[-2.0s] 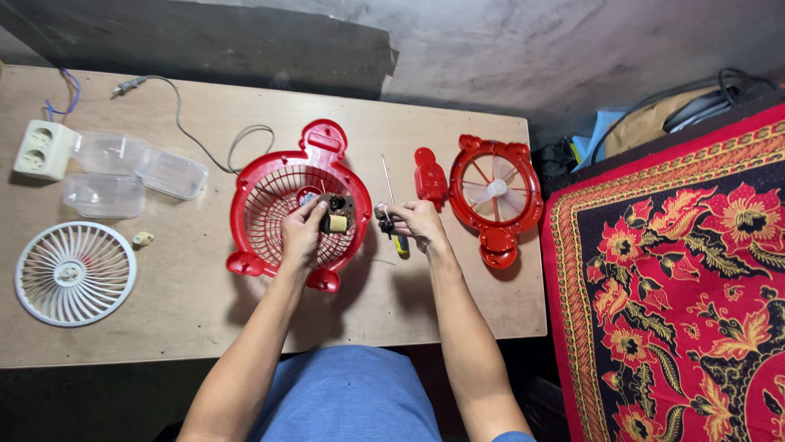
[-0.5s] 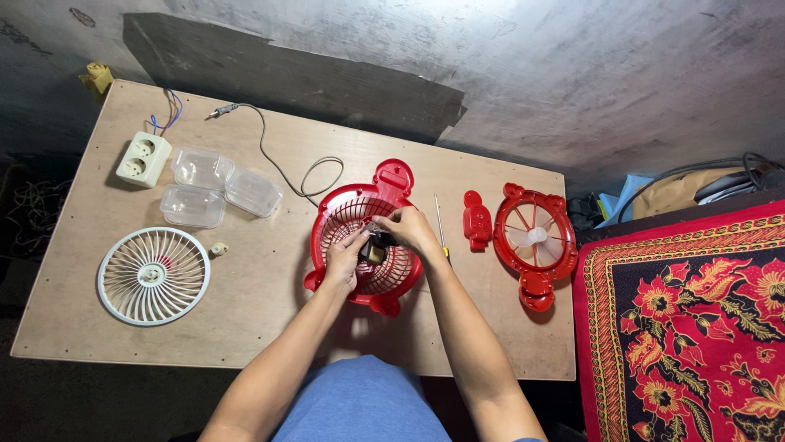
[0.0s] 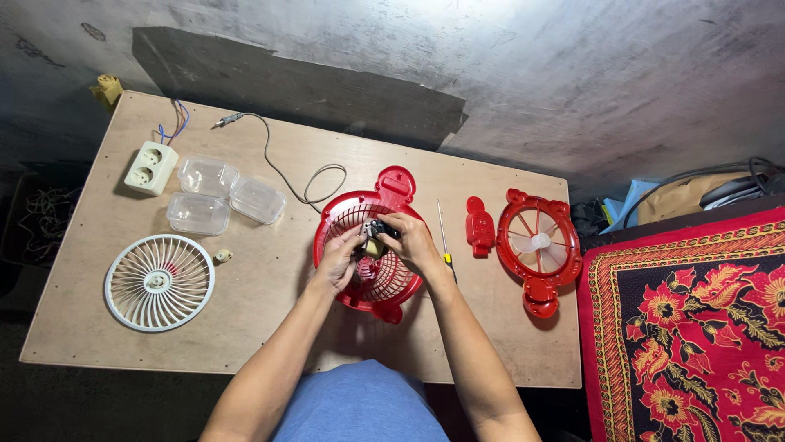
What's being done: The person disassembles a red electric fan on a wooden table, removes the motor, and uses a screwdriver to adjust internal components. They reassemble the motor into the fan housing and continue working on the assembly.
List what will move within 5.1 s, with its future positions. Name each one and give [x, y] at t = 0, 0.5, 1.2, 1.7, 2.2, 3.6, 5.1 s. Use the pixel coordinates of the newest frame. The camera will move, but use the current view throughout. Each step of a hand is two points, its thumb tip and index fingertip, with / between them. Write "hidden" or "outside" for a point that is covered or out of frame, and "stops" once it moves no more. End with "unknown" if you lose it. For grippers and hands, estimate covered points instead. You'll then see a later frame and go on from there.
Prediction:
fan motor with yellow coil: [373, 243] [376, 243] [378, 241] [375, 238] [373, 240] [365, 263] [365, 251]
rotor with black bracket: [381, 228] [385, 229] [387, 228] [380, 225] [379, 228] [364, 250] [361, 239]
left hand: [362, 236]/[369, 224] [366, 236]/[370, 219] [369, 234]/[372, 218] [363, 231]/[367, 217] [364, 225]/[370, 218] [364, 252]/[364, 247] [359, 247]/[348, 240]
right hand: [379, 236]/[379, 216] [383, 241]/[383, 218] [384, 235]/[386, 217] [390, 236]/[396, 209] [392, 233]/[391, 220] [376, 250]/[372, 246] [373, 236]/[375, 234]

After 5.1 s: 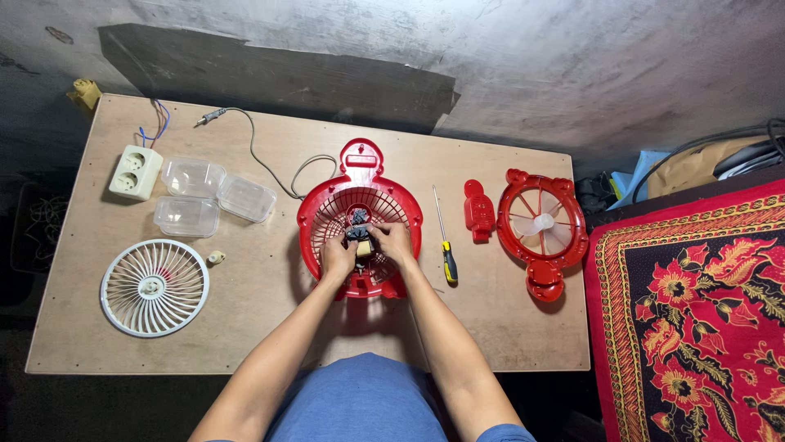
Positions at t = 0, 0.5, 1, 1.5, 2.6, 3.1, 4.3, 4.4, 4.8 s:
yellow and black screwdriver: [444, 239] [444, 239] [446, 232] [453, 228] [399, 189] [406, 203] [387, 208] [386, 204] [381, 210]
left hand: [356, 241]/[345, 234] [360, 243]/[351, 230] [421, 239]/[415, 208] [430, 241]/[436, 210] [379, 208]/[383, 194] [366, 261]/[359, 218] [380, 225]/[379, 218] [381, 223]/[376, 219] [376, 226]/[383, 218]
right hand: [370, 228]/[372, 226] [372, 226]/[377, 221] [445, 238]/[452, 227] [455, 241]/[458, 229] [407, 179]/[416, 170] [404, 197]/[415, 184] [367, 205]/[395, 193] [367, 207]/[395, 180] [383, 218]/[374, 196]

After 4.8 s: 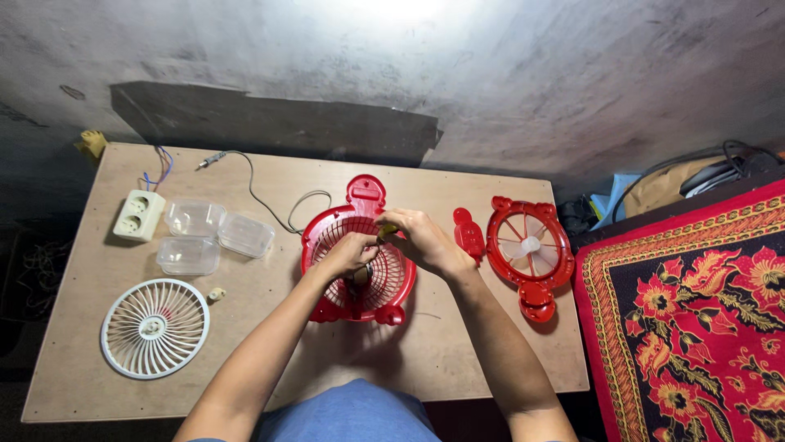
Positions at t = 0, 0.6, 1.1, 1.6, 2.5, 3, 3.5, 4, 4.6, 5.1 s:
left hand: [378, 250]/[383, 243] [384, 238]/[384, 231] [389, 249]/[390, 227] [388, 234]/[388, 219] [395, 239]/[390, 217] [387, 242]/[390, 239] [398, 241]/[390, 219] [386, 239]/[388, 235] [390, 234]/[391, 227] [393, 242]/[392, 231]
right hand: [385, 241]/[377, 221] [373, 223]/[385, 205] [388, 233]/[386, 223] [378, 219]/[393, 210] [381, 223]/[403, 220] [387, 236]/[379, 219] [383, 213]/[402, 215] [393, 232]/[382, 210] [379, 226]/[396, 217] [390, 229]/[383, 217]

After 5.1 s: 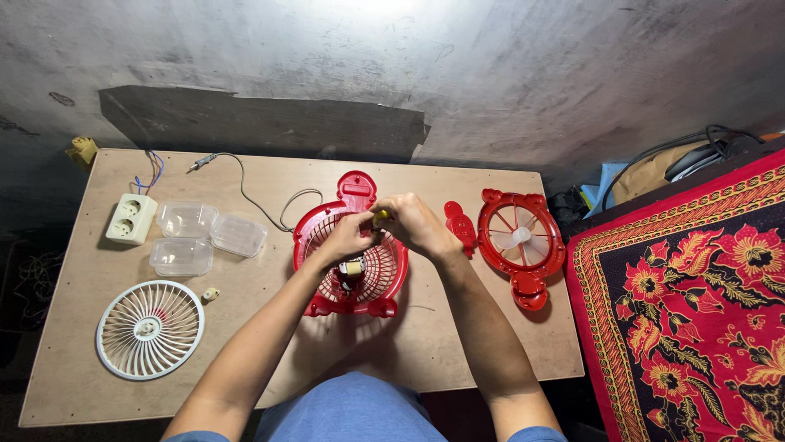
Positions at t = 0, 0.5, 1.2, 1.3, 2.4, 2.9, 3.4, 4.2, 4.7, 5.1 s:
yellow and black screwdriver: [378, 220] [381, 216] [379, 219] [378, 219] [369, 230] [365, 229] [373, 230] [371, 232] [366, 234] [366, 227]
left hand: [382, 238]/[382, 226] [381, 231]/[376, 220] [380, 237]/[375, 212] [375, 237]/[377, 222] [347, 278]/[341, 240] stops
right hand: [378, 222]/[370, 211] [372, 216]/[381, 203] [370, 222]/[379, 215] [372, 226]/[376, 212] [374, 222]/[380, 227] [370, 227]/[373, 222] [379, 237]/[384, 226] [374, 237]/[385, 235] [371, 231]/[380, 232] [371, 231]/[373, 221]

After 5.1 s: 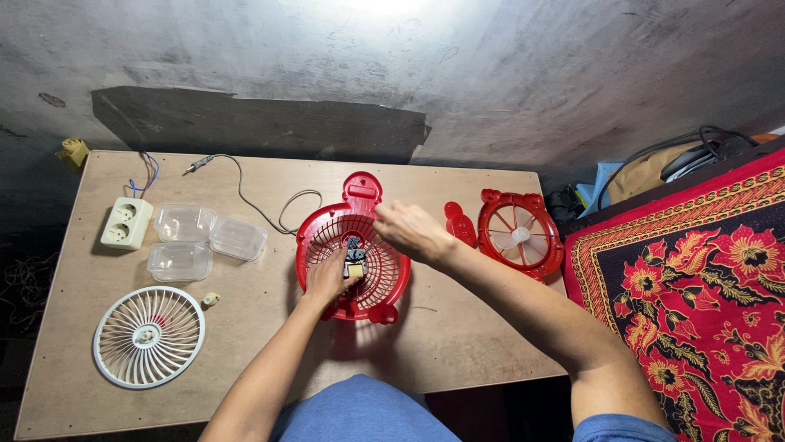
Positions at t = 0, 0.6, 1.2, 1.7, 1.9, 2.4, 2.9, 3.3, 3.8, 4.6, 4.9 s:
yellow and black screwdriver: [378, 232] [391, 241] [388, 238] [380, 242] [382, 243] [376, 238] [383, 238] [378, 237] stops
right hand: [383, 236]/[384, 226] [402, 242]/[402, 232] [395, 245]/[401, 240] [388, 246]/[395, 240] [389, 240]/[395, 243] [384, 233]/[390, 226] [393, 242]/[397, 239] [383, 237]/[389, 231] [386, 239]/[394, 239] [390, 242]/[392, 239] [388, 241]/[384, 231]

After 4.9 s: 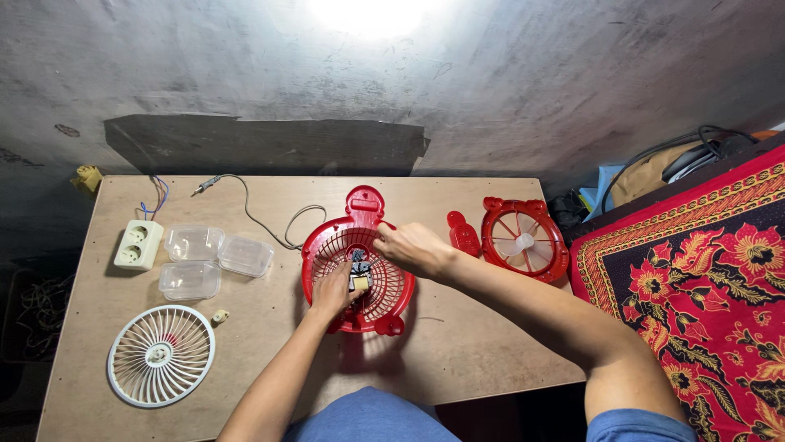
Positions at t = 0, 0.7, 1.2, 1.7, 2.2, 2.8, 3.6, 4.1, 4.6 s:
right hand: [391, 252]/[387, 241] [400, 249]/[406, 244] [384, 254]/[397, 253] [397, 250]/[395, 241] [401, 247]/[402, 248] [393, 263]/[395, 255] [388, 257]/[389, 249] [396, 255]/[402, 248] [385, 257]/[385, 252]

